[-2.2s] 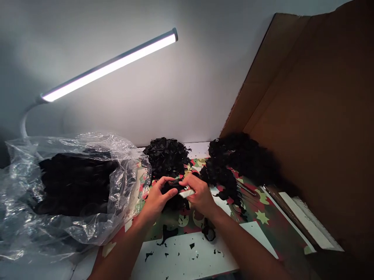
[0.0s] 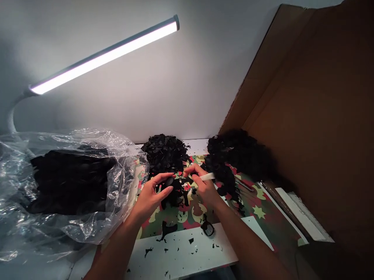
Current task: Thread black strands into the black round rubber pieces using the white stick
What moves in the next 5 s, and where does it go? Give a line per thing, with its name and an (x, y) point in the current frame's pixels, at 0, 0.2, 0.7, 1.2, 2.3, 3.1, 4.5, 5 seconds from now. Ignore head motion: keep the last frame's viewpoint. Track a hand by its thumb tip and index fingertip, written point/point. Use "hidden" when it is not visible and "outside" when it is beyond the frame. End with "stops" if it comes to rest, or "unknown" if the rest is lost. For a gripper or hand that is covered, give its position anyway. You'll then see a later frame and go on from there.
white stick: (206, 177) (175, 196) (175, 189) (165, 209) (177, 183) (174, 179) (169, 193) (169, 185)
black round rubber piece: (168, 183) (172, 185) (169, 184) (167, 192) (169, 189) (169, 187) (168, 185) (166, 188)
left hand: (172, 186)/(174, 175) (172, 189)/(177, 175) (166, 188)/(175, 181) (169, 184)/(172, 187) (170, 181)/(172, 186) (169, 181)/(171, 186) (168, 180)/(167, 177) (162, 187)/(170, 183)
right hand: (190, 174)/(184, 175) (178, 185)/(176, 184) (179, 185)/(175, 188) (175, 192)/(175, 198) (179, 182)/(174, 183) (181, 182)/(177, 184) (171, 188)/(170, 196) (168, 188)/(166, 183)

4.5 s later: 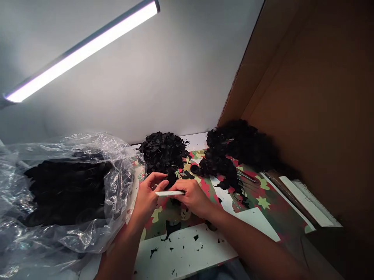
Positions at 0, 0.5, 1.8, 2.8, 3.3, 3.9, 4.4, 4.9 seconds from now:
white stick: (170, 193) (169, 184) (169, 213) (190, 168) (205, 158) (176, 179) (174, 179) (205, 174)
black round rubber piece: (168, 185) (166, 188) (168, 191) (169, 182) (161, 178) hidden hidden hidden
left hand: (168, 180)/(167, 177) (162, 187)/(170, 183) (167, 175)/(167, 181) (170, 184)/(167, 176) (155, 173)/(161, 172) (82, 179)/(81, 169) (174, 181)/(169, 172) (170, 181)/(165, 178)
right hand: (171, 188)/(171, 196) (168, 188)/(167, 183) (168, 196)/(175, 204) (176, 178)/(176, 188) (193, 163)/(196, 176) (178, 180)/(176, 177) (181, 181)/(174, 178) (191, 170)/(180, 173)

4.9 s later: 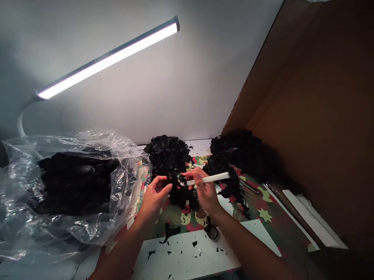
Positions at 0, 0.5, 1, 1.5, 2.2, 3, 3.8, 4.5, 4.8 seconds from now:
white stick: (208, 179) (196, 199) (207, 185) (176, 197) (164, 213) (195, 175) (199, 183) (189, 184) (177, 191)
left hand: (173, 183)/(168, 180) (173, 185)/(169, 182) (172, 187)/(172, 179) (173, 189)/(175, 181) (171, 173)/(169, 175) (177, 183)/(176, 175) (171, 181)/(170, 172) (177, 193)/(167, 167) (178, 198)/(176, 174)
right hand: (194, 173)/(183, 176) (179, 190)/(178, 191) (190, 179)/(188, 179) (175, 188)/(175, 187) (170, 198)/(171, 204) (180, 181)/(180, 190) (179, 186)/(180, 194) (182, 182)/(176, 173) (173, 193)/(171, 186)

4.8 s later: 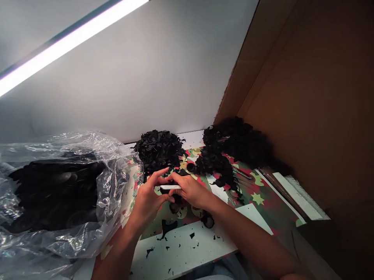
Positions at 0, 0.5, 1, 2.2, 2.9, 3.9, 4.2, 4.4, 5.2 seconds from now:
white stick: (171, 187) (171, 195) (167, 208) (197, 179) (195, 193) (197, 190) (195, 192) (192, 196) (186, 169)
black round rubber piece: (166, 185) (166, 189) (166, 189) (158, 186) (161, 185) (159, 184) stops
left hand: (172, 194)/(168, 170) (166, 199)/(172, 187) (169, 185)/(166, 189) (159, 185)/(153, 183) (164, 186)/(157, 185) (162, 184)/(156, 172) (159, 183)/(149, 173) (159, 183)/(147, 175) (163, 186)/(149, 178)
right hand: (166, 190)/(164, 183) (179, 191)/(176, 196) (168, 197)/(176, 202) (176, 175)/(172, 176) (172, 187)/(169, 188) (173, 186)/(177, 192) (171, 188)/(175, 195) (169, 189)/(171, 196) (173, 175)/(172, 187)

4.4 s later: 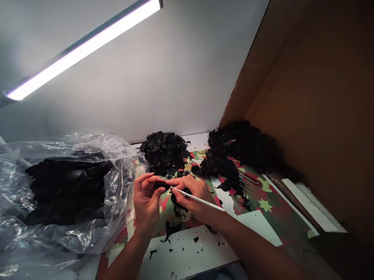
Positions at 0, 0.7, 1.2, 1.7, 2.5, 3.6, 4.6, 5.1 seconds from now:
white stick: (198, 199) (191, 171) (190, 175) (178, 181) (221, 171) (177, 206) (167, 241) (184, 187)
black round rubber piece: hidden hidden hidden hidden (170, 178) (171, 191) (166, 191) (167, 183)
left hand: (164, 184)/(152, 175) (168, 187)/(154, 178) (165, 186)/(157, 177) (94, 180)/(90, 170) (170, 182)/(165, 172) (174, 195)/(178, 186) (165, 179)/(164, 185) (164, 182)/(165, 176)
right hand: (175, 190)/(176, 198) (178, 177)/(177, 188) (176, 179)/(181, 191) (178, 190)/(185, 191) (206, 161)/(189, 171) (172, 190)/(177, 189) (165, 210)/(171, 217) (177, 181)/(175, 188)

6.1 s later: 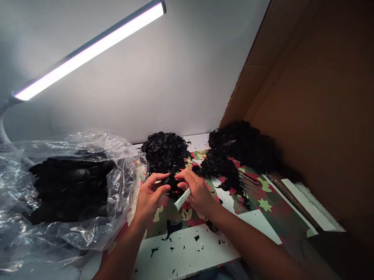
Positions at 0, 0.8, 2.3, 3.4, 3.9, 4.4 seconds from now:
white stick: (182, 198) (178, 190) (199, 165) (216, 142) (190, 164) (213, 170)
black round rubber piece: (172, 181) (171, 180) (173, 172) hidden hidden hidden
left hand: (170, 183)/(169, 175) (175, 176)/(176, 176) (158, 170)/(161, 168) unknown
right hand: (178, 181)/(172, 181) (174, 176)/(180, 184) (178, 172)/(178, 180) (215, 146)/(211, 149) (196, 165)/(194, 166) (199, 162)/(185, 171)

